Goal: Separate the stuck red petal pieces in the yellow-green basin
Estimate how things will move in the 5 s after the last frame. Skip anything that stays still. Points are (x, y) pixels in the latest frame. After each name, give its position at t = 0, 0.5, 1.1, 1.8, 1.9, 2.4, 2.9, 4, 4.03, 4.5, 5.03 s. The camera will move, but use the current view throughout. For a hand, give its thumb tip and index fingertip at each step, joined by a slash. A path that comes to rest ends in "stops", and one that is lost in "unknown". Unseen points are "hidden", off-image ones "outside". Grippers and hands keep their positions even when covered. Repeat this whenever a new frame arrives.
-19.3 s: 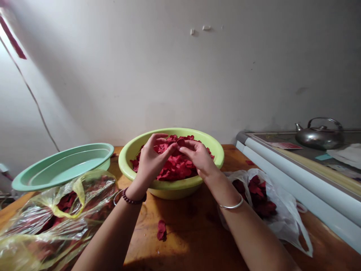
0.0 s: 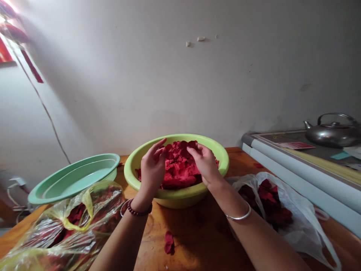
stack of red fabric petals: (191, 146) (187, 148) (179, 150) (178, 151) (178, 150) (187, 144) (180, 151) (189, 147) (189, 147) (183, 148) (180, 149)
left hand: (166, 151)/(165, 140) (172, 150)/(162, 149) (174, 155)/(176, 152) (178, 154)/(174, 153) (175, 154)/(174, 152) (169, 152)/(167, 144) (171, 152)/(165, 146) (166, 150)/(166, 140) (165, 150)/(165, 140) (152, 149)/(155, 147) (177, 151)/(175, 152)
right hand: (186, 146)/(186, 146) (185, 147)/(184, 149) (179, 152)/(178, 150) (178, 152)/(178, 151) (178, 153)/(179, 151) (185, 146)/(186, 146) (174, 158)/(177, 151) (183, 147)/(184, 148) (183, 147)/(184, 148) (179, 151)/(184, 147) (179, 150)/(187, 148)

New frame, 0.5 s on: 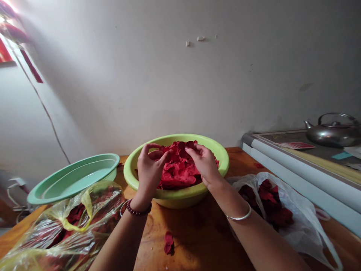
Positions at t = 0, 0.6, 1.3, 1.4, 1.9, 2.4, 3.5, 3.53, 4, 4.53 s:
stack of red fabric petals: (186, 148) (179, 150) (178, 150) (178, 149) (187, 144) (179, 150) (188, 146) (188, 146) (183, 148) (180, 149)
left hand: (172, 149)/(161, 148) (173, 155)/(176, 151) (177, 154)/(173, 153) (175, 154)/(174, 152) (168, 151)/(166, 144) (171, 152)/(165, 146) (165, 150)/(166, 140) (165, 149)/(164, 140) (151, 149)/(155, 146) (177, 151)/(174, 152)
right hand: (184, 146)/(184, 148) (179, 151)/(178, 150) (178, 152)/(178, 151) (178, 153)/(178, 151) (185, 145)/(186, 146) (174, 158)/(177, 150) (182, 147)/(183, 148) (183, 146)/(184, 147) (179, 151)/(183, 147) (179, 150)/(186, 147)

